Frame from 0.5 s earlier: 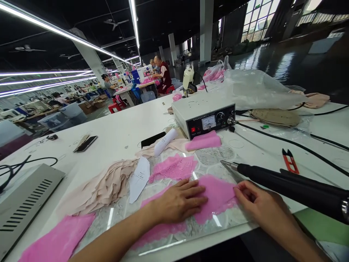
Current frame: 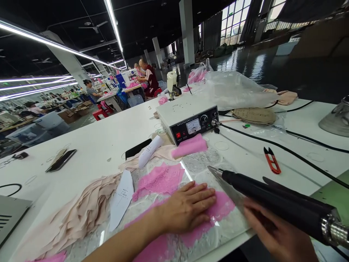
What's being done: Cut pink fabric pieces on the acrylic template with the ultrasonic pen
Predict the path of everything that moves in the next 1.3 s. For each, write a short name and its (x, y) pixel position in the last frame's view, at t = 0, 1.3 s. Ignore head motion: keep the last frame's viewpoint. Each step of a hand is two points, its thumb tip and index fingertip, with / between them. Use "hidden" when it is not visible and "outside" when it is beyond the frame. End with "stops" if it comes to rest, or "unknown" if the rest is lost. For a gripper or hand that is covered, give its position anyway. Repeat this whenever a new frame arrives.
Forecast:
left hand: (211, 222)/(217, 200) (217, 230)/(226, 210)

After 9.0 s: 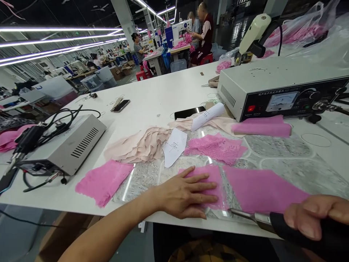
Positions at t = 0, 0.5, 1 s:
left hand: (205, 219)/(215, 201) (211, 224)/(223, 205) (213, 224)/(220, 195)

